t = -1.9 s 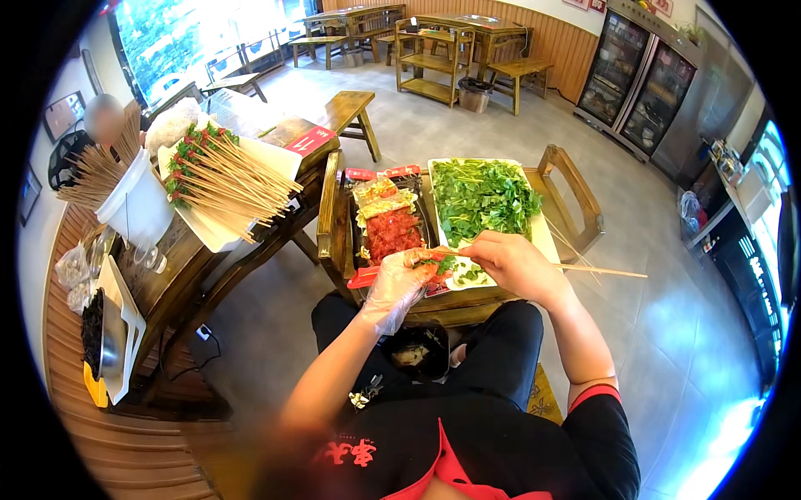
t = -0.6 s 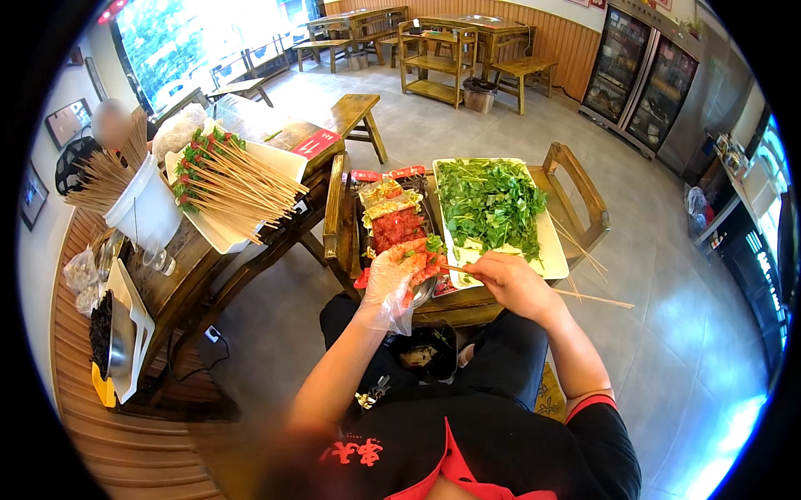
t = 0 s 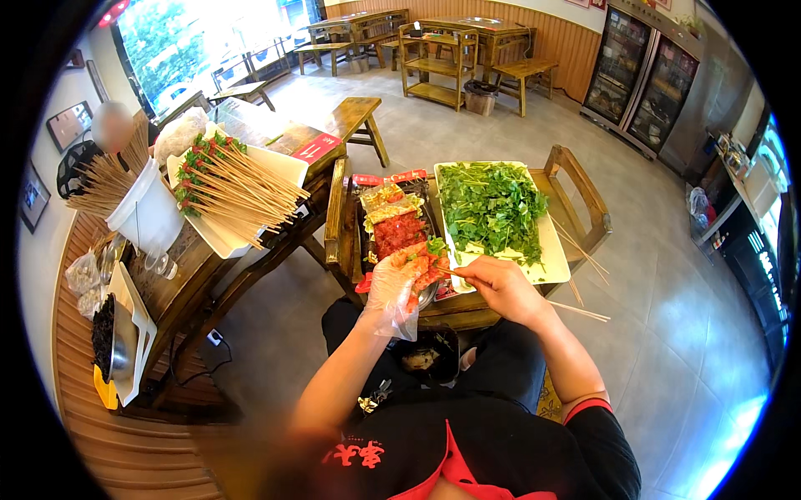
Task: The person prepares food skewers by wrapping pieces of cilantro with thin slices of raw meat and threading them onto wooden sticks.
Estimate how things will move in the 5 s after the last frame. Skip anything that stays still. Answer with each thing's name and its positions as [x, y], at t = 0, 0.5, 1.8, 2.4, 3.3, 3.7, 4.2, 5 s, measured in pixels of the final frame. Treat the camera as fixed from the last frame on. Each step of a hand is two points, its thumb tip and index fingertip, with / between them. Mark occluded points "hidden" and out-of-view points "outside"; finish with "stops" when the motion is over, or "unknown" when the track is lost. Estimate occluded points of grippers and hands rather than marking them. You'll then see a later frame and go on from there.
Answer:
pair of wooden skewers: [526, 295] [511, 292] [478, 293] [477, 291] [487, 317] [487, 322] [490, 319] [470, 287]
meat and cilantro roll: [434, 257] [435, 257] [422, 252] [437, 253] [429, 247] [432, 250] [437, 244] [408, 215]
left hand: [423, 258]/[427, 246] [421, 257]/[427, 248] [420, 260]/[417, 239] [431, 261]/[429, 240] [425, 259]/[419, 235] [425, 263]/[423, 244] [430, 255]/[431, 237] [404, 232]/[399, 214]
right hand: [470, 281]/[460, 273] [466, 279]/[455, 270] [452, 275]/[445, 263] [477, 289]/[473, 289] [475, 300]/[466, 300] [470, 302]/[466, 305] [474, 296]/[462, 294] [463, 273]/[457, 280]

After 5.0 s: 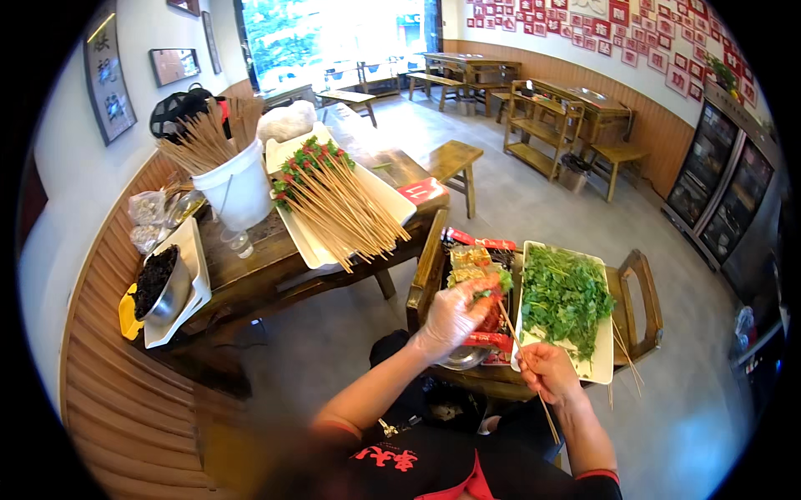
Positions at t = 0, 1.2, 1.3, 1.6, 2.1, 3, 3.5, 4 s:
pair of wooden skewers: [527, 366] [376, 169] [374, 167] [370, 183] [368, 191] hidden hidden hidden
meat and cilantro roll: [497, 286] [336, 135] [335, 133] [332, 148] [325, 152] hidden hidden hidden
left hand: [489, 302]/[490, 284] [284, 284]/[315, 271] [283, 286]/[314, 274] [283, 294]/[313, 282] [290, 297]/[319, 285] [484, 294]/[488, 283] [463, 293]/[468, 287] [462, 298]/[461, 295]
right hand: [525, 353]/[518, 357] [371, 162]/[370, 157] [367, 160]/[366, 155] [362, 177]/[359, 177] [358, 180]/[356, 178] [585, 332]/[584, 328] [566, 333]/[569, 334] [564, 341]/[563, 336]

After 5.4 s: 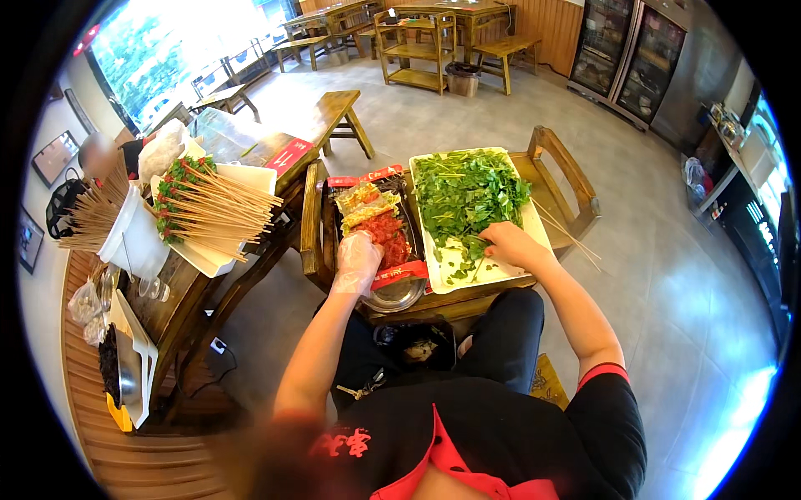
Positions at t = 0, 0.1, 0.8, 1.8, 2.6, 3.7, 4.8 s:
thin raw meat slice: hidden hidden [376, 245] [376, 251] [385, 249] [446, 254] [445, 256]
cilantro sprigs: hidden hidden hidden [474, 248] [473, 247] [478, 230] [446, 241]
left hand: [379, 245]/[372, 246] [379, 246]/[372, 246] [377, 237]/[370, 240] [379, 244]/[382, 241] [382, 243]/[393, 239] [454, 254]/[456, 247] [448, 246]/[449, 238]
right hand: [488, 255]/[487, 246] [488, 252]/[484, 239] [485, 246]/[482, 245] [488, 254]/[483, 249] [488, 256]/[489, 255] [483, 237]/[482, 226] [467, 251]/[462, 239]

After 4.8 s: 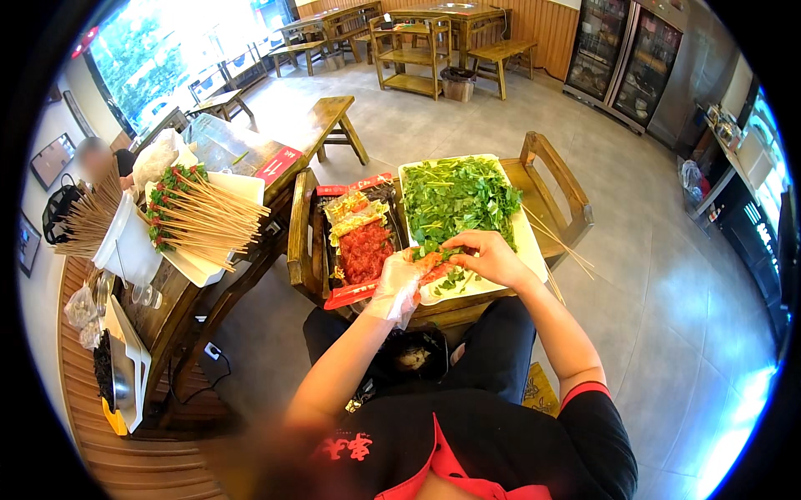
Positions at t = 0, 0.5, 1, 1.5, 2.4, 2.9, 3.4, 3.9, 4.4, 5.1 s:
thin raw meat slice: [432, 265] [429, 265] [433, 269] [431, 269] [420, 261] [419, 263] [423, 270] [406, 267] [409, 264] [427, 263]
cilantro sprigs: [432, 250] [431, 250] [429, 257] [424, 261] [420, 250] [418, 250] [416, 262] [403, 254] [406, 252] [421, 251]
left hand: [434, 255]/[436, 247] [431, 256]/[434, 246] [444, 266]/[446, 254] [441, 265]/[443, 258] [423, 253]/[426, 245] [421, 254]/[424, 244] [436, 267]/[439, 261] [409, 258]/[413, 250] [412, 253]/[416, 247] [438, 256]/[441, 247]
right hand: [454, 261]/[448, 248] [456, 259]/[450, 247] [451, 266]/[443, 258] [441, 265]/[429, 254] [451, 252]/[449, 247] [458, 244]/[456, 238] [445, 266]/[430, 260] [444, 227]/[441, 225] [446, 214]/[446, 209] [446, 254]/[439, 248]

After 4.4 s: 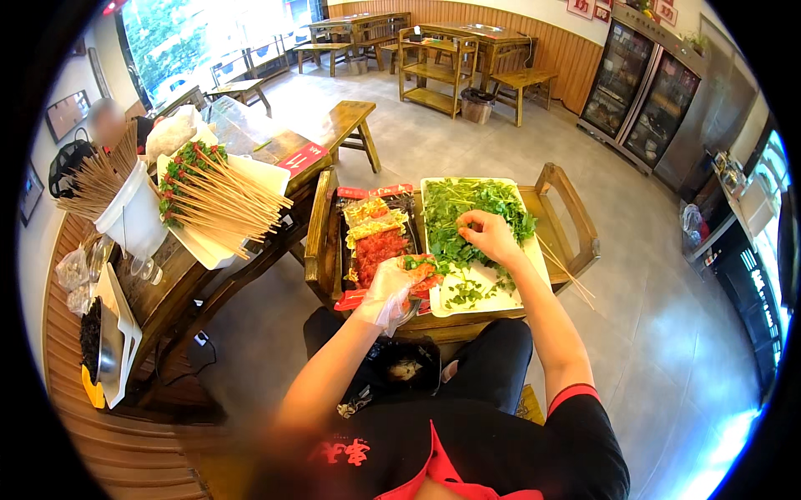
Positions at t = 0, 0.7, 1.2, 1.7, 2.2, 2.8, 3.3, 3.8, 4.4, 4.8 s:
thin raw meat slice: [424, 275] [443, 276] [443, 276] [442, 281] [429, 280] [431, 281] [441, 285] [437, 285] [425, 279] [423, 277]
cilantro sprigs: [423, 262] [438, 263] [442, 265] [436, 269] [426, 269] [427, 271] [438, 274] [434, 275] [421, 268] [419, 267]
pair of wooden skewers: [567, 271] [567, 271] [567, 271] [567, 271] [567, 271] [567, 271] [567, 271] [567, 271] [551, 247] [572, 235]
left hand: [429, 264]/[432, 260] [455, 270]/[458, 262] [446, 265]/[451, 260] [446, 272]/[450, 267] [435, 273]/[438, 266] [437, 275]/[443, 267] [448, 277]/[451, 271] [444, 278]/[448, 273] [429, 271]/[434, 264] [428, 268]/[431, 261]
right hand: [463, 231]/[464, 226] [463, 269]/[456, 262] [467, 265]/[464, 259] [460, 275]/[454, 269] [498, 276]/[492, 273] [488, 289]/[487, 288] [481, 270]/[479, 265] [489, 259]/[485, 253] [544, 254]/[544, 253] [568, 240]/[568, 234]

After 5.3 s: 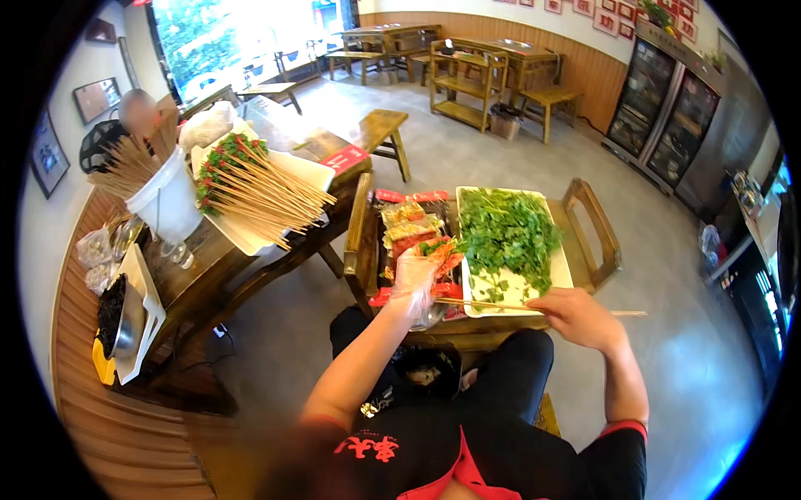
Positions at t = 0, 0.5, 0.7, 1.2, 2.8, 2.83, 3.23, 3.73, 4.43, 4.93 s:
thin raw meat slice: [443, 257] [457, 283] [458, 284] [453, 280] [448, 278] [448, 279] [447, 275] [444, 271] [438, 262] [437, 262]
cilantro sprigs: [438, 247] [454, 276] [454, 278] [451, 279] [445, 267] [445, 267] [440, 267] [443, 268] [440, 259] [437, 260]
pair of wooden skewers: [541, 307] [569, 299] [564, 300] [553, 307] [529, 320] [527, 320] [502, 307] [522, 327] [490, 310] [490, 318]
left hand: [444, 247]/[447, 239] [460, 278]/[464, 269] [461, 281]/[465, 270] [455, 287]/[460, 271] [444, 271]/[452, 260] [444, 271]/[452, 260] [449, 269]/[452, 256] [441, 275]/[439, 254] [433, 270]/[432, 252] [438, 268]/[434, 254]
right hand: [551, 314]/[532, 304] [505, 287]/[495, 276] [503, 290]/[490, 278] [495, 299]/[484, 290] [480, 296]/[473, 286] [479, 295]/[473, 286] [475, 293]/[470, 281] [475, 291]/[468, 280] [465, 291]/[462, 284] [471, 300]/[469, 297]

